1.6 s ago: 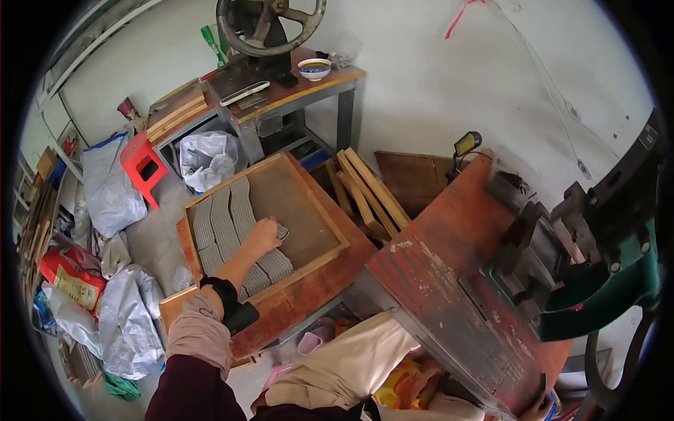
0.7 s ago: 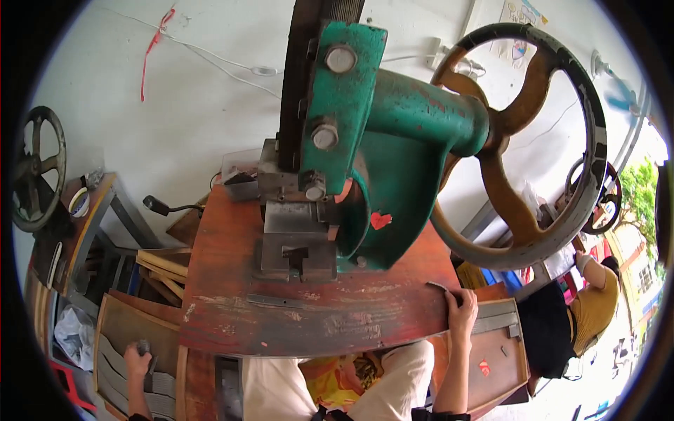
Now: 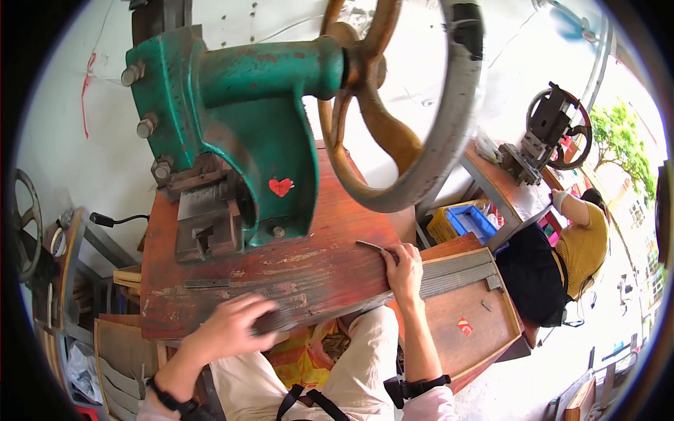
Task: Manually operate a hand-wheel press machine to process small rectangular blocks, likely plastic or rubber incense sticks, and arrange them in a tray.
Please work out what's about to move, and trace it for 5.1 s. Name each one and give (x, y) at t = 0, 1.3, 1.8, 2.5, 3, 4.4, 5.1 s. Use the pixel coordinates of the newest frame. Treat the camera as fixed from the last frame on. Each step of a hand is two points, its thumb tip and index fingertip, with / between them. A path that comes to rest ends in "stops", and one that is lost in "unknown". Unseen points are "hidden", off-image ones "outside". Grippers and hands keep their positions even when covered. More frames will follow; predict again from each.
bundle of grey sticks: (269, 320) (337, 275) (333, 274) (316, 290) (190, 204) (196, 194) (200, 194)
flat metal bar: (206, 283) (206, 283) (206, 283) (206, 283) hidden (195, 207) (199, 205)
small dark straightening plate: (372, 247) (357, 267) (347, 267) (341, 290) (222, 203) (242, 232) (335, 275)
left hand: (272, 337)/(272, 307) (337, 290)/(336, 262) (337, 286)/(328, 259) (307, 303)/(299, 272) (191, 222)/(150, 181) (185, 215)/(178, 205) (193, 213)/(185, 199)
right hand: (387, 252)/(391, 249) (374, 253)/(362, 248) (365, 253)/(354, 241) (321, 304)/(325, 269) (204, 220)/(239, 171) (235, 234)/(245, 196) (330, 271)/(329, 264)

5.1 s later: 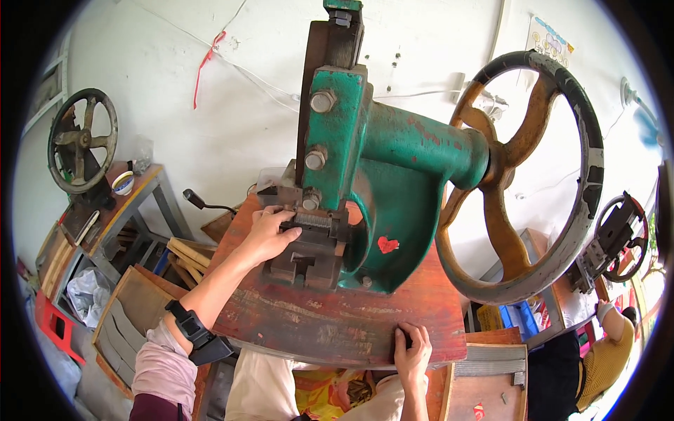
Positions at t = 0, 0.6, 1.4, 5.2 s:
bundle of grey sticks: (313, 221) (316, 218) (320, 218) (249, 398)
flat metal bar: (305, 229) (311, 227) (313, 228) (261, 301)
large yellow-spoked press hand wheel: (513, 172) (513, 172) (508, 175) (499, 170)
left hand: (298, 235)/(292, 218) (305, 231)/(297, 214) (310, 233)/(283, 209) (254, 379)/(273, 394)
right hand: (401, 331)/(403, 326) (420, 330)/(420, 324) (557, 85)/(581, 100) (450, 304)/(458, 288)

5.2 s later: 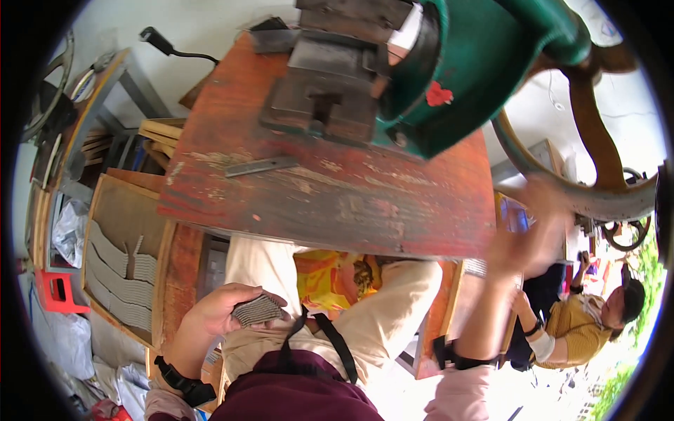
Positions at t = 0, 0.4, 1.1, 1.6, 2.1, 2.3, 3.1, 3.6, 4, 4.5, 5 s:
bundle of grey sticks: (256, 310) (365, 276) hidden hidden hidden hidden hidden hidden hidden hidden hidden
bundle of grey sticks: hidden hidden hidden (136, 258) (139, 259) (139, 260) (142, 254) (137, 253) (138, 258) (113, 257) (400, 234)
small dark straightening plate: hidden (442, 213) (465, 221) (470, 223) (469, 223) (469, 223) (463, 233) (475, 229) (483, 226) (482, 229) (474, 232)
left hand: (260, 283)/(284, 299) (364, 264)/(372, 269) (155, 257)/(148, 255) (143, 264)/(126, 255) (148, 271)/(134, 260) (146, 273)/(133, 260) (142, 268)/(131, 257) (140, 268)/(128, 257) (140, 268)/(132, 260) (118, 259)/(116, 253) (382, 256)/(397, 215)
right hand: (527, 203)/(541, 186) (439, 210)/(451, 202) (458, 211)/(466, 207) (459, 207)/(467, 206) (464, 208)/(473, 208) (461, 207)/(471, 207) (459, 221)/(461, 220) (516, 216)/(512, 211) (482, 215)/(485, 213) (480, 221)/(482, 218) (466, 256)/(486, 232)

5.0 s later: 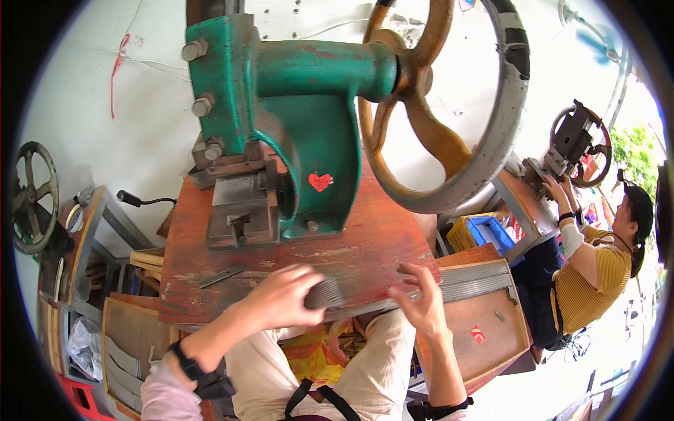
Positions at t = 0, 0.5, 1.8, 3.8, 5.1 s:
bundle of grey sticks: (324, 294) (370, 272) (377, 271) (247, 184) (242, 180)
flat metal bar: (221, 278) (221, 278) (221, 278) (227, 217) (240, 195)
small dark straightening plate: (402, 266) (391, 273) (396, 272) hidden (344, 270)
left hand: (316, 313)/(315, 280) (367, 287)/(370, 251) (369, 285)/(369, 253) (215, 228)/(211, 216) (234, 201)/(222, 185)
right hand: (392, 289)/(402, 262) (380, 286)/(381, 249) (383, 288)/(383, 257) (263, 187)/(281, 153) (336, 268)/(336, 261)

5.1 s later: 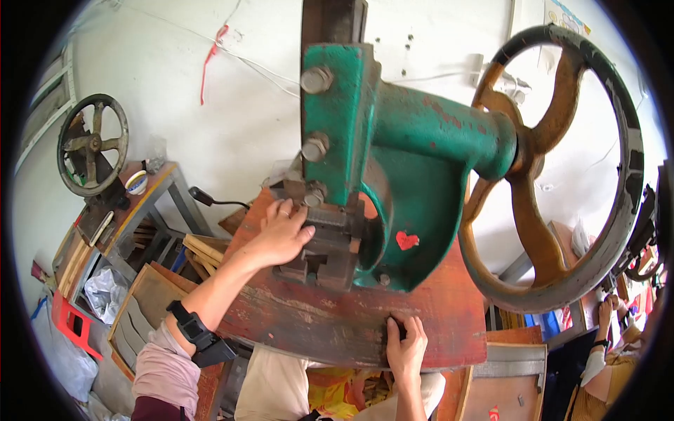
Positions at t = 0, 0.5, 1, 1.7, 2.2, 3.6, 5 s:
bundle of grey sticks: (326, 216) (326, 216) (326, 216) (326, 216) (326, 216) (326, 216) (338, 227)
flat metal bar: (319, 226) (305, 217) (322, 222) (329, 224) (326, 227) (321, 230) (276, 309)
large yellow-spoked press hand wheel: (544, 161) (544, 161) (550, 165) (535, 161) (534, 166) (530, 167) hidden
left hand: (312, 231)/(302, 209) (297, 221)/(293, 199) (313, 228)/(306, 205) (315, 225)/(286, 209) (322, 231)/(321, 230) (318, 227)/(317, 225) (339, 250)/(335, 220)
right hand: (393, 324)/(395, 317) (551, 294)/(580, 278) (538, 280)/(546, 266) (592, 71)/(609, 100) (525, 279)/(541, 278) (542, 278)/(551, 275) unknown

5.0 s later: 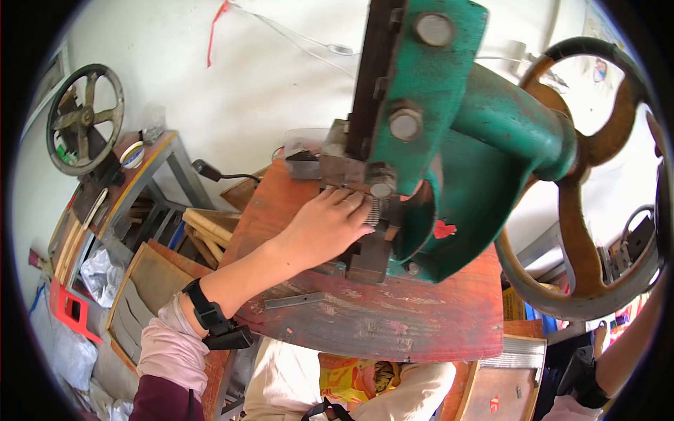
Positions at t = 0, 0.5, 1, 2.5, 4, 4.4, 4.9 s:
bundle of grey sticks: (372, 210) (337, 219) (303, 330) (432, 330) (435, 331) (443, 331) (398, 390)
large yellow-spoked press hand wheel: hidden hidden (582, 176) (580, 211) stops
left hand: (371, 236)/(369, 202) (338, 226)/(346, 218) (291, 297)/(331, 311) (424, 345)/(437, 296) (425, 345)/(437, 300) (436, 343)/(451, 312) (399, 370)/(414, 386)

